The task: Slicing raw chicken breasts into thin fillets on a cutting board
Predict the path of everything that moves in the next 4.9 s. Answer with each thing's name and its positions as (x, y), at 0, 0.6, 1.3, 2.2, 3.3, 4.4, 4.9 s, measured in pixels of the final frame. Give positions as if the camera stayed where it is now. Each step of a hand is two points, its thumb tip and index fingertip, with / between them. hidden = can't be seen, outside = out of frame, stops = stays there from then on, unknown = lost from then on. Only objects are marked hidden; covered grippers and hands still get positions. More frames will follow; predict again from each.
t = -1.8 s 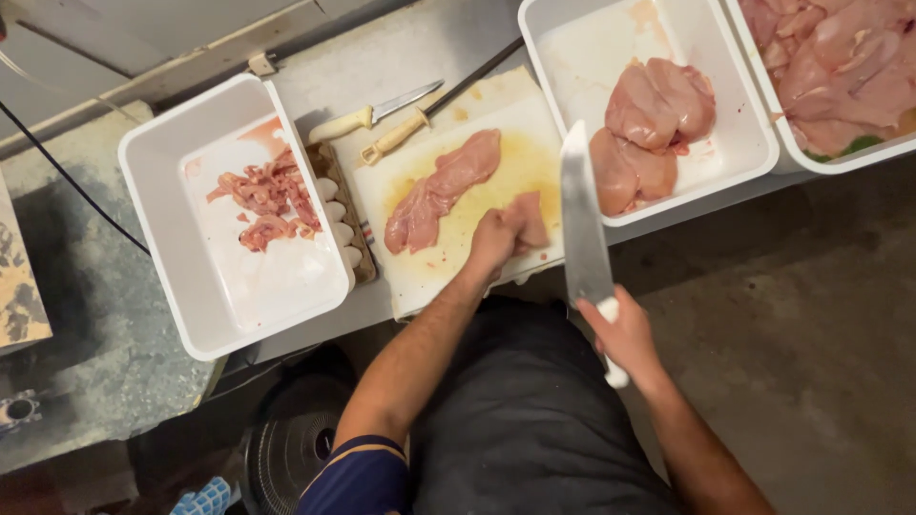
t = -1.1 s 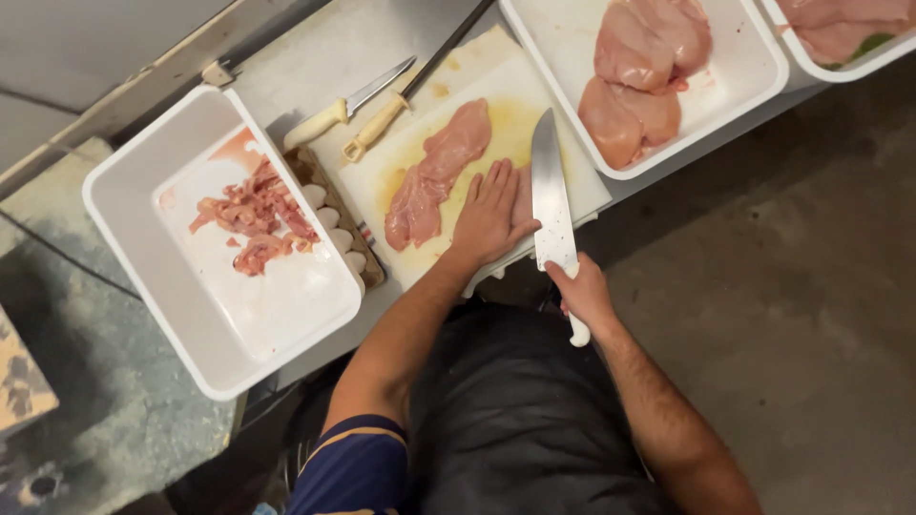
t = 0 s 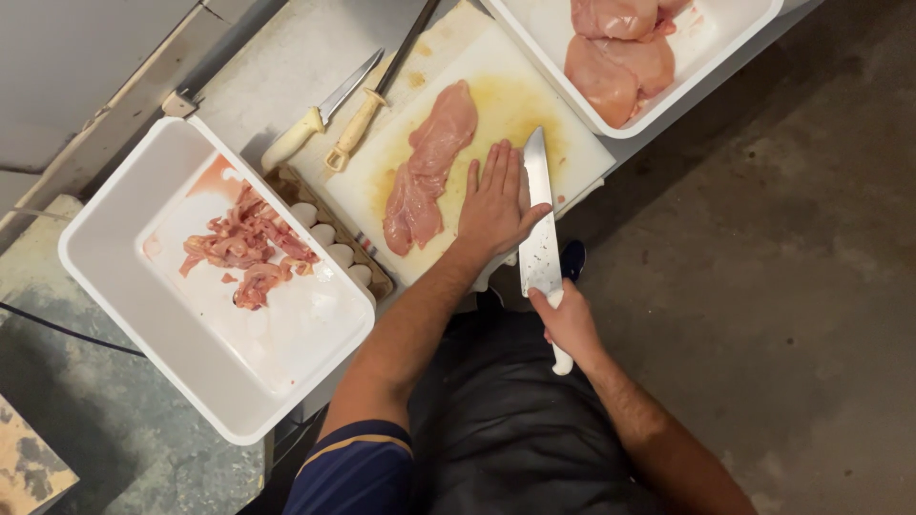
large white-handled knife: (541, 252) (534, 278) (564, 297) (650, 299) (831, 217) (761, 188) (730, 213)
small raw chicken piece: (521, 183) (534, 182) (516, 182) (530, 177) outside hidden hidden
thin chicken fillet: (445, 123) (445, 123) (445, 123) (445, 123) outside hidden hidden
left hand: (553, 207)/(514, 152) (547, 206)/(514, 153) (493, 177)/(489, 174) (522, 176)/(531, 189) (708, 2)/outside (389, 186)/(363, 176) (441, 222)/(424, 228)
right hand: (531, 290)/(544, 300) (531, 319)/(547, 323) (566, 337)/(590, 351) (658, 341)/(669, 348) (833, 266)/(841, 283) (784, 240)/(805, 251) (758, 266)/(774, 272)

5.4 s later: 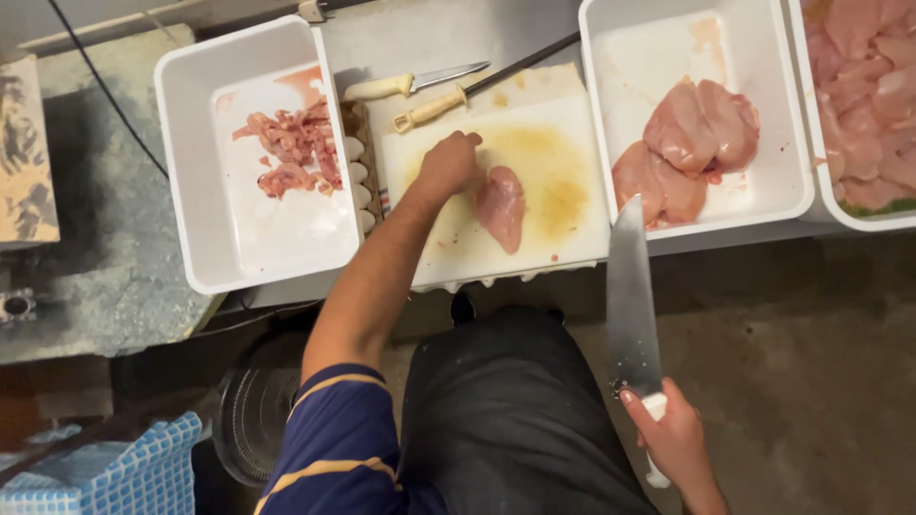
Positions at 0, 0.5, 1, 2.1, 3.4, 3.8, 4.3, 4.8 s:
large white-handled knife: (634, 340) (522, 247) (510, 227) (571, 343) (609, 315) (567, 240) (546, 232) (538, 248)
half chicken breast: (501, 206) (502, 213) (507, 213) (508, 217) (522, 208) (530, 212) (527, 201) (524, 206)
left hand: (479, 176)/(479, 140) (495, 226)/(498, 211) (494, 222)/(498, 209) (491, 220)/(484, 215) (514, 204)/(510, 207) (539, 232)/(519, 206) (532, 243)/(525, 201) (547, 254)/(527, 197)
right hand: (624, 395)/(652, 418) (542, 305)/(546, 260) (525, 282)/(527, 236) (581, 414)/(594, 362) (616, 389)/(639, 344) (565, 283)/(584, 250) (539, 271)/(561, 245) (527, 289)/(552, 262)

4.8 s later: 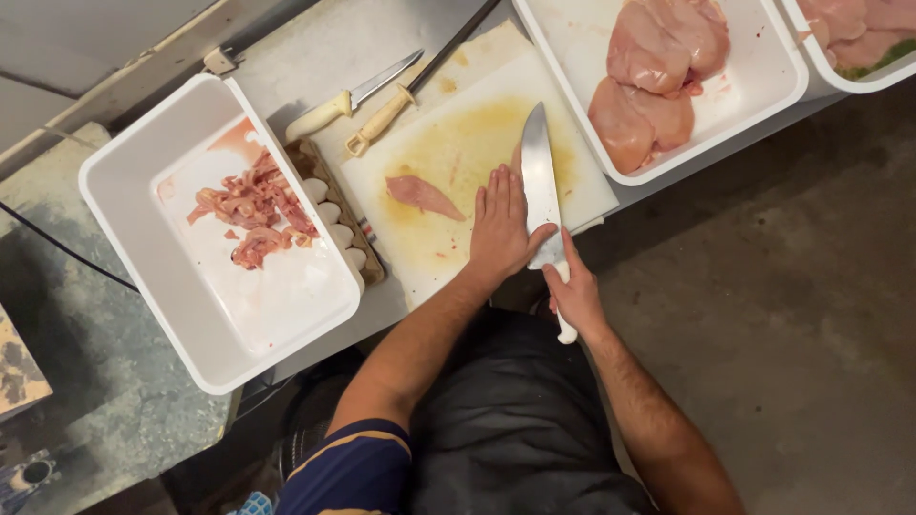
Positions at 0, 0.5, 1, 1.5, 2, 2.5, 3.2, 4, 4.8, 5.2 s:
large white-handled knife: (544, 223) (544, 250) (544, 273) (551, 301) (574, 311) (545, 290) (539, 262) (528, 149) (550, 282) (575, 334)
half chicken breast: (515, 186) (515, 186) (518, 193) (517, 191) (517, 196) (509, 192) (508, 188) (508, 200) stops
left hand: (556, 226)/(515, 175) (561, 230)/(515, 175) (561, 227)/(515, 174) (545, 216)/(513, 176) (509, 210)/(509, 196) (507, 208)/(512, 186) (506, 211)/(510, 186) (500, 212)/(499, 179) (502, 220)/(488, 197) (494, 222)/(490, 203)
right hand: (548, 269)/(563, 231) (550, 296)/(564, 254) (556, 322)/(566, 278) (570, 352)/(574, 307) (591, 357)/(597, 312) (559, 334)/(566, 290) (549, 302)/(557, 260) (541, 191)/(553, 148) (569, 323)/(570, 276) (601, 373)/(591, 322)

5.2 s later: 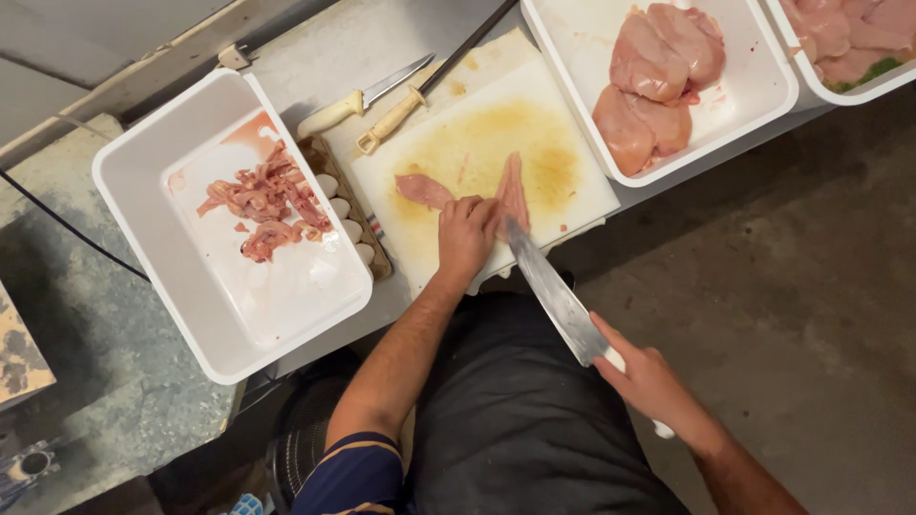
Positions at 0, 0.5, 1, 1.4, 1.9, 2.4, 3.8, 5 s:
large white-handled knife: (577, 329) (576, 312) (649, 324) (695, 307) (706, 259) (774, 196) outside (776, 139)
half chicken breast: (511, 197) (509, 197) (511, 201) (518, 202) (446, 191) (483, 174) hidden hidden
chicken tenderloin strip: (422, 190) (422, 190) (422, 190) (422, 190) (434, 202) (477, 184) hidden hidden
large whole chicken breast: (667, 51) (667, 51) (667, 51) (667, 51) (667, 51) (667, 51) (693, 41) (528, 144)
left hand: (499, 220)/(495, 202) (497, 217)/(497, 208) (507, 212)/(492, 215) (515, 214)/(500, 213) (420, 185)/(406, 169) (494, 181)/(486, 180) (755, 60)/(700, 70) (535, 126)/(535, 130)
right hand: (601, 366)/(592, 318) (599, 343)/(592, 296) (680, 362)/(666, 311) (726, 341)/(711, 292) (739, 297)/(730, 245) (803, 241)/(803, 191) outside (820, 201)/(822, 135)

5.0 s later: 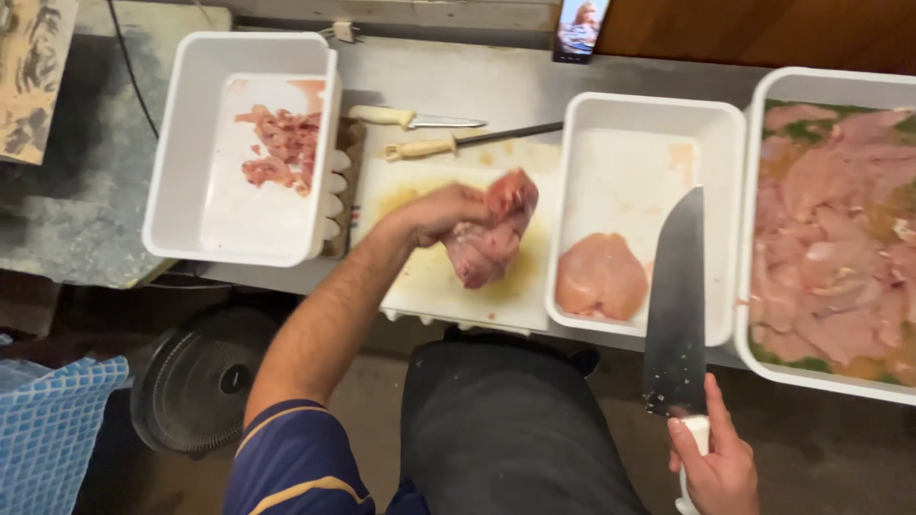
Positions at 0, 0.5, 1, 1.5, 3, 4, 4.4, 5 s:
large white-handled knife: (676, 355) (479, 265) (481, 264) (460, 229) (638, 355) (727, 375) (753, 376) (705, 342)
large whole chicken breast: (491, 232) (466, 263) (477, 256) (476, 251) (468, 258) (408, 204) stops
smaller whole chicken breast: (601, 278) (601, 278) (601, 278) (601, 278) (601, 278) (601, 276) (633, 266) (493, 254)
left hand: (494, 221)/(494, 224) (447, 232)/(440, 209) (455, 252)/(441, 222) (451, 248)/(438, 223) (476, 251)/(478, 239) (602, 290)/(610, 265) (623, 266)/(621, 258) (489, 247)/(511, 243)
right hand: (677, 427)/(710, 375) (492, 323)/(508, 303) (498, 316)/(514, 312) (477, 285)/(494, 280) (633, 426)/(653, 433) (700, 440)/(710, 456) (724, 440)/(733, 459) (688, 411)/(696, 424)

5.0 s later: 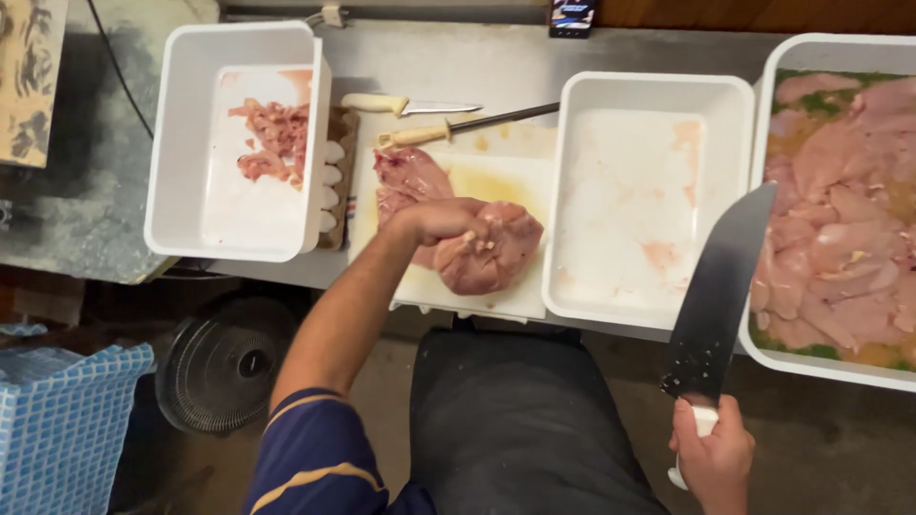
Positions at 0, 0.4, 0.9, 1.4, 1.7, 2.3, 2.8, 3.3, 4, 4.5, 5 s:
large white-handled knife: (706, 336) (535, 297) (489, 253) (486, 236) (482, 212) (534, 363) (545, 266) (472, 167) (459, 146) (473, 159) (746, 299)
large whole chicken breast: (411, 186) (411, 186) (411, 186) (411, 186) (411, 186) (411, 186) (411, 186) (411, 186) (411, 186) (419, 182) (476, 167)
smaller whole chicken breast: (487, 248) (478, 237) (484, 232) (482, 232) (486, 225) (480, 232) stops
left hand: (482, 241)/(507, 236) (468, 207)/(457, 191) (474, 233)/(461, 209) (472, 231)/(459, 208) (474, 233)/(462, 212) (458, 239)/(453, 212) (432, 219)/(415, 189) (395, 235)/(376, 212) (398, 214)/(373, 195) (422, 165)/(399, 161) (489, 181)/(477, 160)
right hand: (685, 406)/(693, 419) (548, 359)/(561, 334) (502, 306)/(519, 305) (496, 288)/(512, 286) (495, 267)/(511, 258) (542, 418)/(557, 425) (543, 344)/(562, 325) (501, 242)/(500, 216) (502, 191)/(498, 171) (518, 223)/(517, 200) (717, 387)/(743, 370)

